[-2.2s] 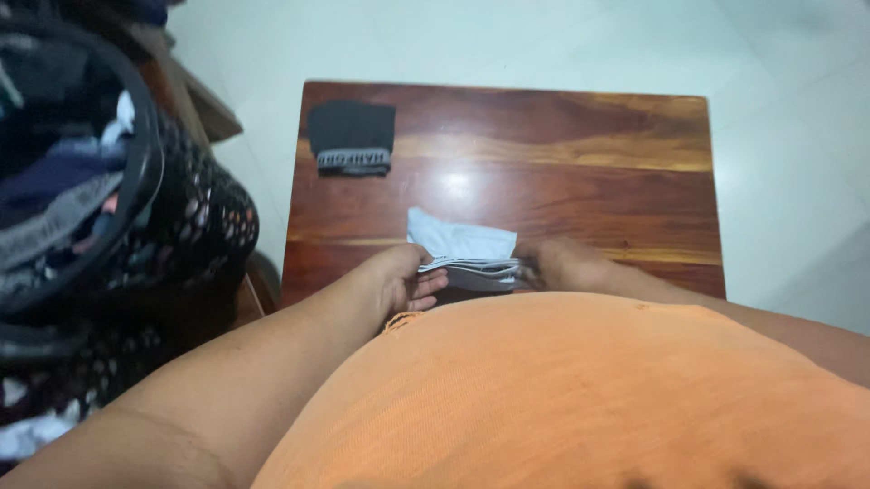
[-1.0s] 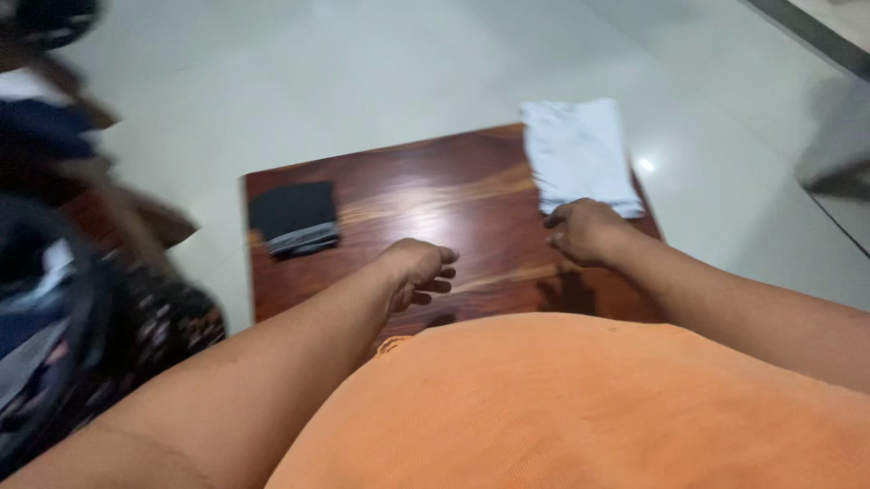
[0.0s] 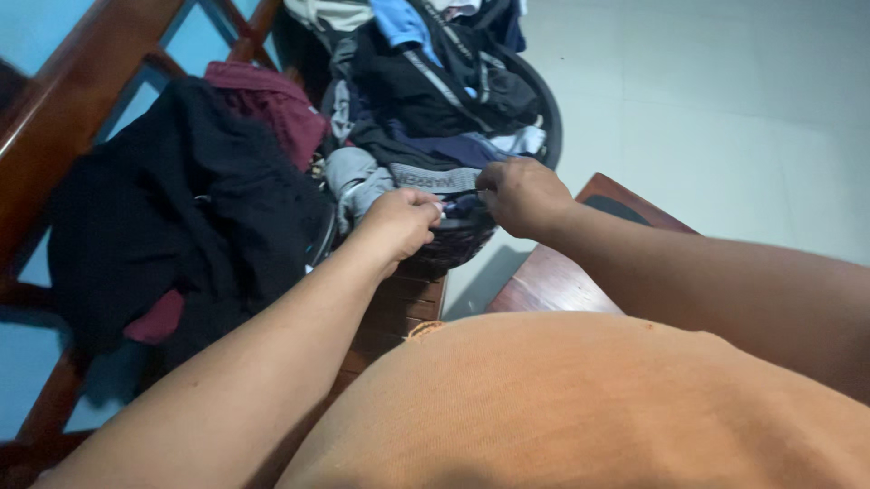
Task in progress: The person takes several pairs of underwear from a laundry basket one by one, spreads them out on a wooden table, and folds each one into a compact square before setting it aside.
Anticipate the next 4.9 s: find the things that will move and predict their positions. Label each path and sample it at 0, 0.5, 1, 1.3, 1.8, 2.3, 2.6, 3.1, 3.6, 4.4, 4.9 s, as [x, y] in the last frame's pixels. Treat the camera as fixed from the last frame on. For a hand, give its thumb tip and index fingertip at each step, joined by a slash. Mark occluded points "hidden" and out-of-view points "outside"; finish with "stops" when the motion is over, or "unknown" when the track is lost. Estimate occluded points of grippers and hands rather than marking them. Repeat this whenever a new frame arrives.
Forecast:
charcoal briefs with gray waistband: [435, 177] [446, 186] [573, 168] [726, 205] [745, 316] [681, 293] [678, 283] [663, 289] [694, 310] [649, 360] [602, 351]
left hand: [440, 209]/[441, 208] [433, 209]/[426, 196] [512, 170]/[508, 148] [638, 175]/[633, 180] [753, 236]/[749, 254] [584, 185]/[585, 179] [584, 188]/[589, 199] [571, 204]/[573, 207] [654, 236]/[652, 247] [590, 291]/[577, 296] [542, 338]/[539, 334]
right hand: [484, 192]/[483, 186] [467, 175]/[469, 172] [656, 110]/[632, 115] outside/[840, 167] outside/[869, 289] [836, 341]/[838, 338] [853, 312]/[869, 320] [821, 339]/[817, 333] outside/[846, 323] [784, 371]/[774, 362] [635, 404]/[641, 409]

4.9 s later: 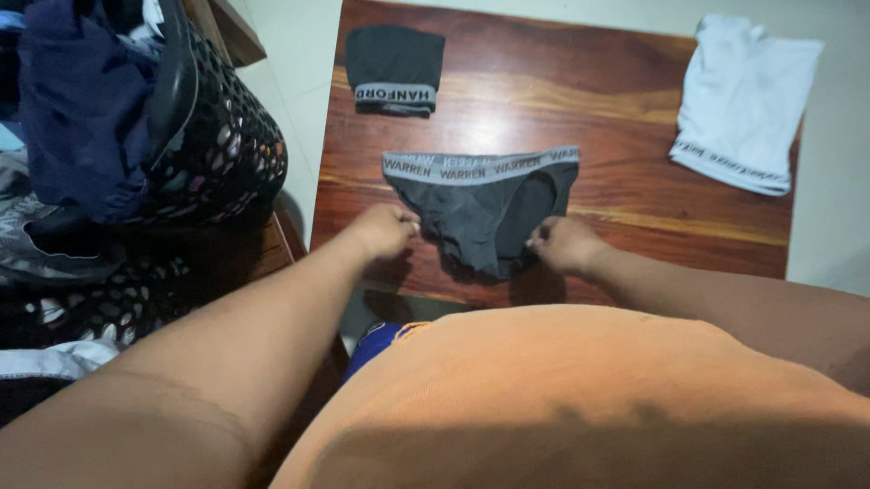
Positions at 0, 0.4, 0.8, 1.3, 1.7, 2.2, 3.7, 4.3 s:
left hand: [415, 230]/[415, 226] [450, 240]/[447, 248] [454, 259]/[441, 253] [430, 285]/[453, 251] [430, 276]/[455, 240] [428, 208]/[419, 174] [476, 247]/[507, 200] [426, 198]/[424, 181]
right hand: [529, 241]/[540, 239] [488, 240]/[489, 247] [508, 256]/[508, 261] [496, 306]/[473, 268] [497, 282]/[484, 262] [493, 199]/[500, 195] [545, 200]/[557, 204] [485, 217]/[491, 192]

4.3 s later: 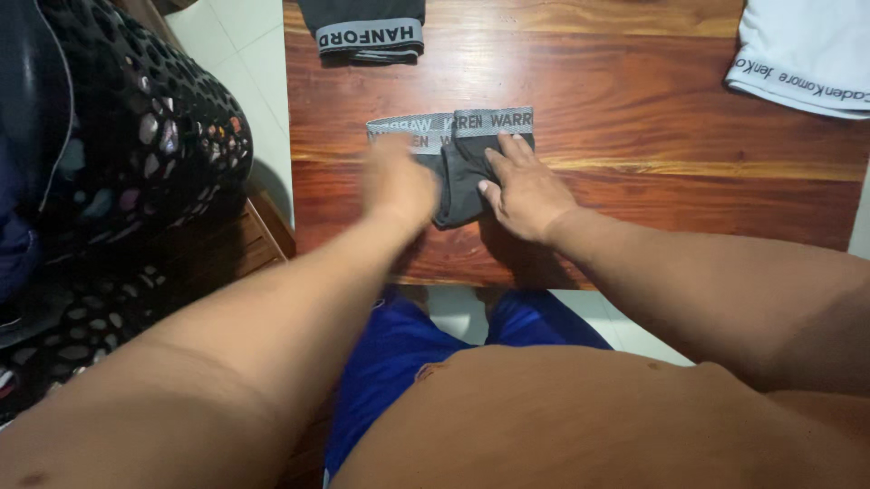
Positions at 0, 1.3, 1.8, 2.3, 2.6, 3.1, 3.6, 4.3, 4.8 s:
charcoal briefs with gray waistband: [459, 163] [457, 187] [471, 178] outside outside [227, 39] stops
navy blue briefs: [27, 177] [27, 177] [27, 177] [27, 177] [27, 177] [27, 177] outside outside [232, 224]
left hand: [410, 164]/[406, 140] [439, 153]/[443, 150] [412, 189]/[421, 192] [316, 181]/[326, 186] [280, 189]/[298, 189] [187, 177]/[217, 162] outside/[34, 364] outside outside
right hand: [485, 186]/[491, 151] [466, 161]/[471, 129] [472, 160]/[474, 152] outside [361, 65]/outside [257, 34]/outside outside unknown

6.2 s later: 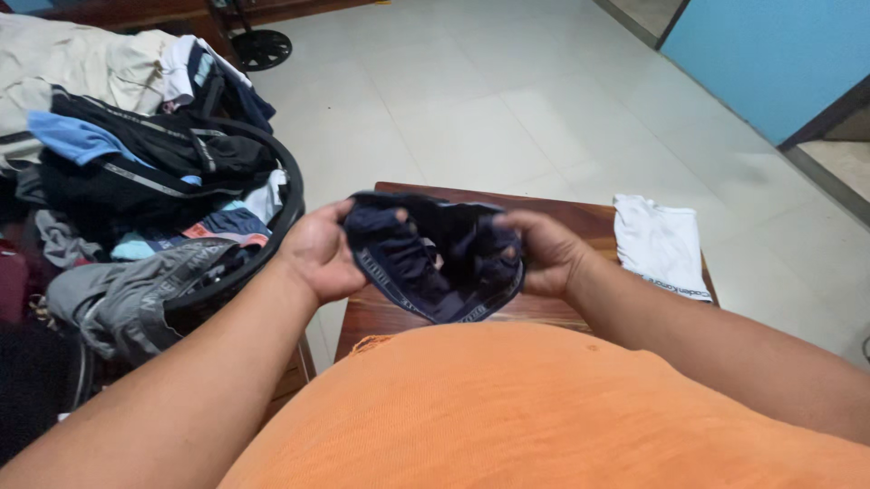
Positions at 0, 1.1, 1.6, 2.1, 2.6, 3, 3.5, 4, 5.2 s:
navy blue briefs: [435, 258] [450, 204] [436, 222] [454, 245] [439, 232] [443, 278] [452, 275] [459, 266] [477, 289]
left hand: [354, 199]/[390, 200] [346, 191]/[374, 201] [392, 150]/[434, 156] [368, 215]/[363, 247] [346, 268]/[343, 236] [361, 289]/[399, 274] [362, 282]/[371, 276] [386, 258]/[384, 236] [424, 343]/[421, 334]
right hand: [488, 220]/[470, 227] [555, 170]/[519, 162] [488, 232]/[474, 242] [578, 158]/[547, 171] [531, 266]/[536, 248] [529, 281]/[534, 258] [537, 276]/[543, 265] [539, 242]/[537, 245] [554, 352]/[551, 339]

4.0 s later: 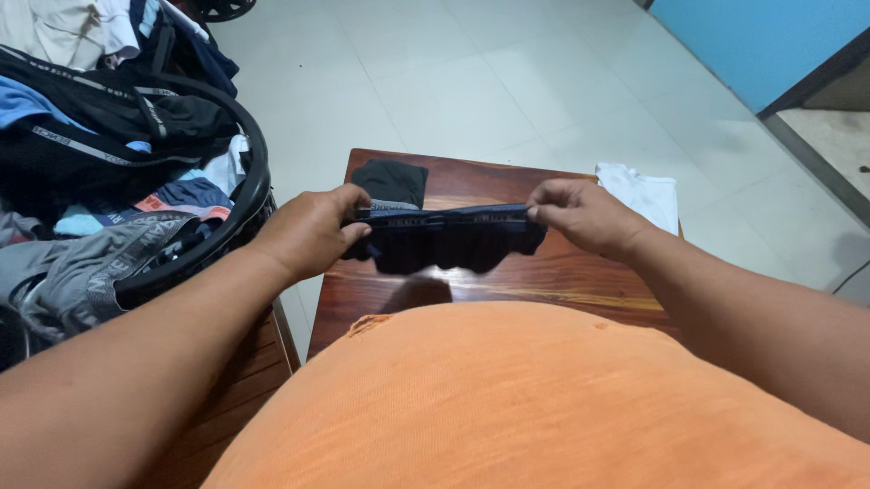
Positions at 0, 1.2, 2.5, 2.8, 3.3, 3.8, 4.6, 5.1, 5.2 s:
navy blue briefs: [446, 238] [462, 261] [452, 291] [461, 282] [461, 290] [454, 276] [435, 282] [411, 199] [405, 162]
left hand: [368, 229]/[365, 205] [408, 315]/[405, 306] [413, 305]/[400, 306] [457, 285]/[450, 292] [447, 296]/[417, 294] [458, 269]/[457, 270] [428, 250]/[425, 252] [343, 248]/[342, 263] [337, 253]/[337, 266]
right hand: [531, 213]/[528, 216] [539, 324]/[536, 310] [468, 319]/[459, 296] [467, 314]/[457, 294] [506, 299]/[510, 304] [469, 265]/[466, 254] [452, 248]/[433, 246] [413, 178]/[409, 183] [416, 143]/[406, 147]

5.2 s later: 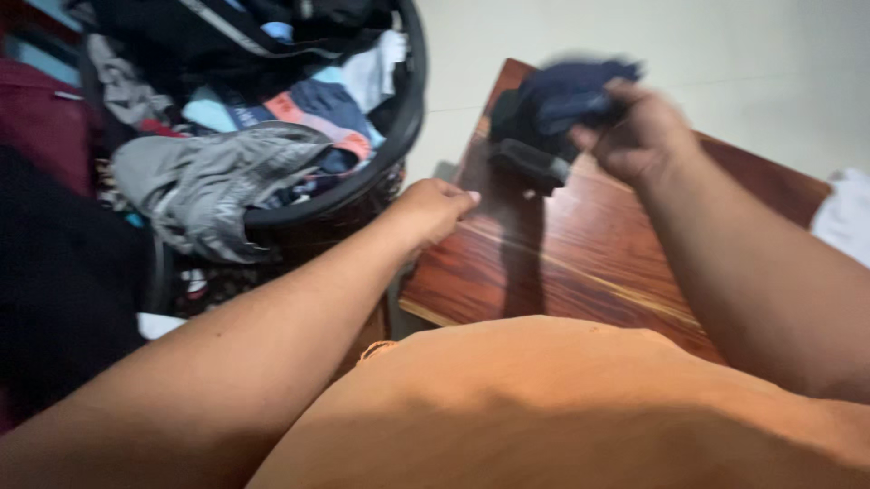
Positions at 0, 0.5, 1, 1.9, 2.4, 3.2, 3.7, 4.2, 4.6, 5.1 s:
navy blue briefs: [578, 98] [562, 123] [543, 125] [590, 157] [686, 222] stops
light gray briefs: [212, 185] [212, 185] [212, 185] [218, 186] [461, 240] [704, 290] [665, 291] [606, 292] [690, 296] outside
left hand: [476, 198]/[467, 209] [452, 204]/[444, 214] [467, 198]/[458, 199] [222, 176]/[227, 174] [405, 111]/[407, 129] [616, 175]/[585, 197] [552, 119]/[489, 124] [451, 179]/[452, 163] [522, 174]/[581, 184] [586, 109]/[642, 146]
right hand: [613, 83]/[592, 82] [567, 155]/[553, 157] [515, 177]/[528, 139] [289, 138]/[301, 131] [477, 56]/[448, 47] [835, 155]/[806, 142] [795, 200]/[746, 222] [707, 252]/[681, 251] [810, 232]/[781, 222] outside

